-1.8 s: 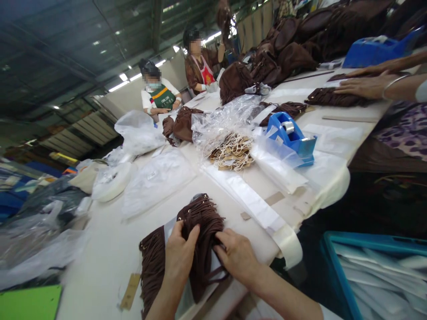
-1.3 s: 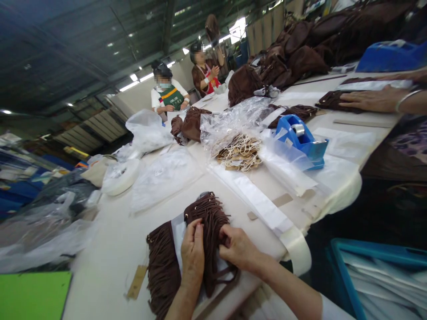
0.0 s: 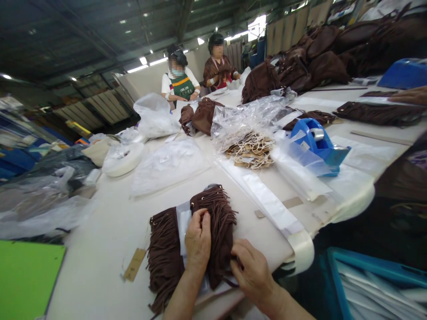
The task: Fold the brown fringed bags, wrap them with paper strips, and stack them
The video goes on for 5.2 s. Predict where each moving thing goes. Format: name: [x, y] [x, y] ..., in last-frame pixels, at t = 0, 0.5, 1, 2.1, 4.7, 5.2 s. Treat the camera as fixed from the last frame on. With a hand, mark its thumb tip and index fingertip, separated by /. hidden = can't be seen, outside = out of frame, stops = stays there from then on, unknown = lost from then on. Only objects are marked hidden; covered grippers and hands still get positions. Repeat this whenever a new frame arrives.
brown fringed bag with white paper band: [189, 244] [189, 245] [190, 245] [189, 246] [187, 248] [184, 254]
left hand: [206, 214]/[208, 212] [213, 218]/[211, 212] [213, 218]/[210, 213] [215, 222]/[215, 216] [158, 284]/[165, 262] [143, 292]/[141, 297]
right hand: [239, 261]/[231, 264] [222, 241]/[230, 243] [234, 248]/[245, 251] [233, 259]/[239, 253] unknown

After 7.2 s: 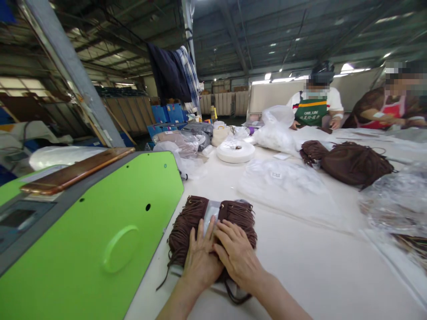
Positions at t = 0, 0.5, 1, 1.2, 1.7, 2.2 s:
left hand: [220, 249]/[221, 224] [218, 242]/[215, 219] [215, 241]/[214, 219] [216, 241]/[214, 220] [218, 242]/[215, 221] [211, 238]/[211, 219]
right hand: [221, 248]/[215, 237] [248, 254]/[242, 248] [266, 269]/[249, 262] [246, 281]/[234, 274] [241, 279]/[229, 273] [294, 303]/[280, 309]

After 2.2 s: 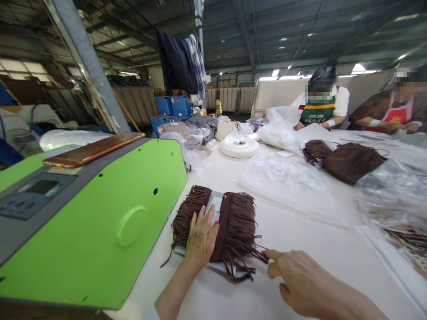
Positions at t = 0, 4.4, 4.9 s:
brown fringed bag with white paper band: [215, 224] [206, 216] [206, 216]
brown fringed bag with wrapped tassel: hidden outside [344, 310]
right hand: [289, 284]/[276, 289] outside unknown

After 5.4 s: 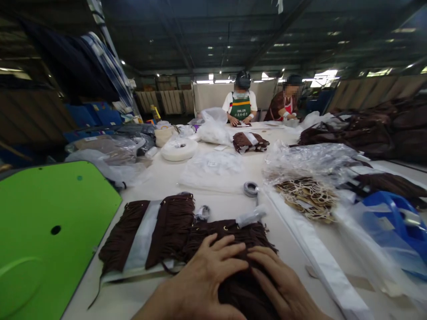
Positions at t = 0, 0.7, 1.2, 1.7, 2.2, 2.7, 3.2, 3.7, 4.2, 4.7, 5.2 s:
brown fringed bag with wrapped tassel: [234, 267] [225, 285] [223, 292] [225, 296] [233, 304] [235, 254] [236, 254] [236, 252] [233, 255] stops
left hand: outside/[246, 270] [223, 261]/[219, 259] outside/[234, 297] [189, 275]/[195, 257] [191, 286]/[209, 275] [209, 240]/[212, 238] [208, 262]/[198, 241] [204, 246]/[227, 226] [192, 222]/[195, 215] [213, 236]/[219, 236] [180, 229]/[183, 237]
right hand: [260, 274]/[249, 262] outside/[236, 295] [251, 313]/[238, 313] [260, 315]/[243, 309] [279, 299]/[269, 300] [269, 242]/[266, 241] [264, 273]/[268, 262] [267, 272]/[268, 274] [267, 274]/[265, 272] [264, 273]/[266, 275] [262, 271]/[265, 272]

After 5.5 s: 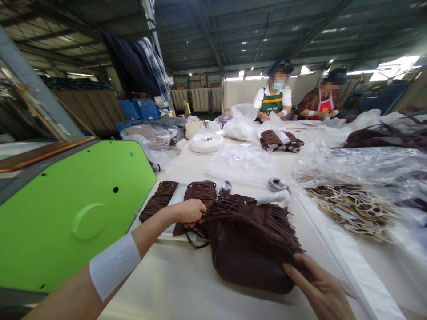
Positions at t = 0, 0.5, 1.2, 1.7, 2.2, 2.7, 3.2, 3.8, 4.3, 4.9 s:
left hand: [198, 215]/[202, 220] [222, 247]/[225, 217] [226, 251]/[220, 235] [225, 250]/[228, 231] [222, 248]/[225, 249] [211, 256]/[222, 262] [213, 252]/[217, 263] [214, 249]/[216, 259] [208, 253]/[220, 244] [230, 291]/[255, 276]
right hand: [285, 266]/[287, 269] [278, 270]/[281, 262] [293, 258]/[290, 250] [297, 265]/[295, 256] [289, 268]/[287, 266] [298, 280]/[297, 269] [255, 267]/[237, 257] [243, 256]/[236, 247] [247, 274]/[237, 268] [248, 294]/[235, 284]

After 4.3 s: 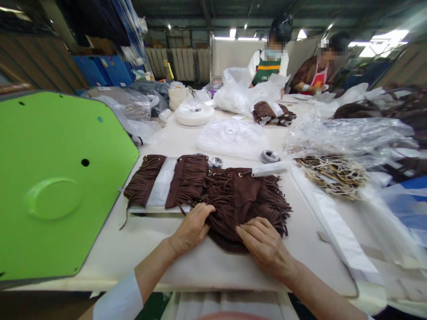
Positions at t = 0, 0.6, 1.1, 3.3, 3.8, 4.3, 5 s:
brown fringed bag with wrapped tassel: [244, 206] [252, 210] [249, 211] [243, 202] [243, 201] [244, 210] [244, 211]
left hand: [205, 222]/[217, 213] [229, 252]/[254, 237] [238, 238]/[249, 231] unknown
right hand: [245, 236]/[235, 232] [247, 253]/[233, 245] [286, 232]/[286, 219] [251, 207]/[248, 211] [267, 196]/[259, 200] [246, 178]/[250, 185] [244, 173]/[246, 158]

